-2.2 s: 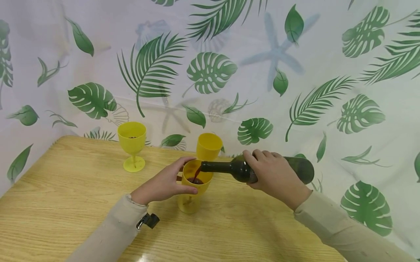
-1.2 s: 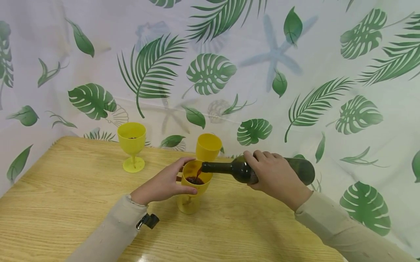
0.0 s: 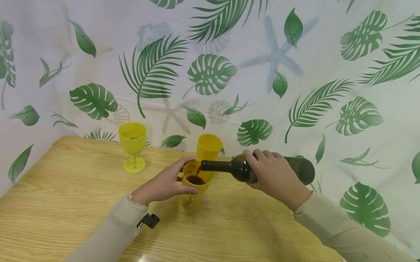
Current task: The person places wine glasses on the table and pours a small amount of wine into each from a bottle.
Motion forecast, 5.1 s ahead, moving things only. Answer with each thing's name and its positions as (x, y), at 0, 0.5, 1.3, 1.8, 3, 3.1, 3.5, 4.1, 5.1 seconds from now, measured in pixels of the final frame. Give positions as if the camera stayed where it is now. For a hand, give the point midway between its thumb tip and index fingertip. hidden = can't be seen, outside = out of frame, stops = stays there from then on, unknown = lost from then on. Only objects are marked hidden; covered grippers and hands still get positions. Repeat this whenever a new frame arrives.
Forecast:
dark green wine bottle: (262, 170) (264, 167) (263, 166) (263, 166) (247, 180) (244, 182) (240, 180) (255, 175) (266, 179)
right hand: (251, 168) (252, 165) (251, 162) (250, 163) (239, 174) (236, 175) (236, 171) (253, 164) (267, 166)

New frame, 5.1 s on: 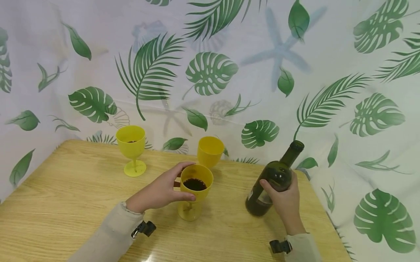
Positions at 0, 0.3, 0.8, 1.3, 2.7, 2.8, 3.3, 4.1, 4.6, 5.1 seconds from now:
yellow plastic wine glass: (195, 192) (195, 193) (195, 192) (195, 192) (186, 184) (183, 181) (169, 166) (162, 160) (161, 159) (166, 158)
left hand: (204, 175) (204, 175) (204, 176) (204, 175) (196, 167) (194, 165) (179, 152) (170, 146) (171, 150) (174, 150)

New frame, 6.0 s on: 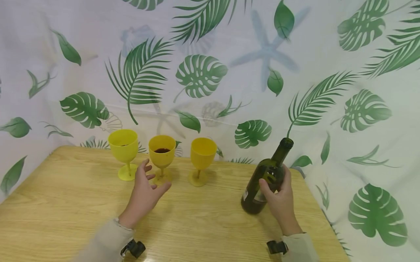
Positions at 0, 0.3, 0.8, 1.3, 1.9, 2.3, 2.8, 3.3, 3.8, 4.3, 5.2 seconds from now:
dark green wine bottle: (264, 181) (264, 181) (264, 181) (264, 181) (264, 180) (264, 180) (262, 181) (261, 181) (258, 182) (252, 184) (251, 185)
yellow plastic wine glass: (202, 161) (202, 161) (202, 161) (204, 161) (209, 173) (204, 187) (192, 197) (190, 195) (185, 186) stops
left hand: (171, 166) (197, 175) (206, 160) (209, 150) (215, 162) (210, 175) (199, 180) (200, 180) (197, 173) (197, 173) (194, 169)
right hand: (271, 167) (271, 166) (271, 167) (271, 168) (270, 168) (270, 168) (268, 168) (268, 168) (263, 170) (256, 172) (255, 174)

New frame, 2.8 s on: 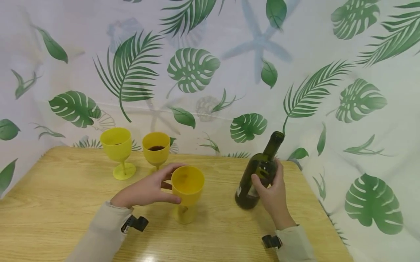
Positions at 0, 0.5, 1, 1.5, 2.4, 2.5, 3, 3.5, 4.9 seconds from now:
dark green wine bottle: (258, 175) (258, 176) (255, 177) (248, 179) (248, 180) (248, 180) (247, 183) (240, 188) (247, 175)
yellow plastic wine glass: (187, 194) (185, 192) (180, 183) stops
left hand: (194, 177) (196, 176) (192, 169) (192, 169) (189, 166) (190, 166) (190, 166) (191, 167) (192, 169)
right hand: (264, 162) (264, 163) (259, 165) (252, 167) (251, 169) (251, 169) (248, 172) (239, 175) (239, 166)

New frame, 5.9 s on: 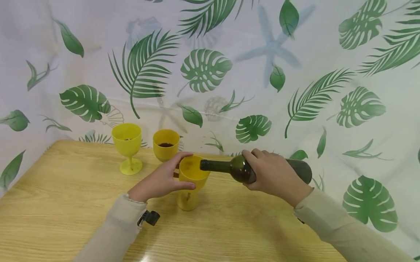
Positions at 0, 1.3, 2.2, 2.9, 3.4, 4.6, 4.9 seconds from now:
dark green wine bottle: (261, 170) (262, 162) (265, 159) (264, 156) (264, 152) (260, 143) (258, 141)
right hand: (248, 169) (249, 164) (251, 161) (251, 159) (250, 156) (244, 143) (242, 141)

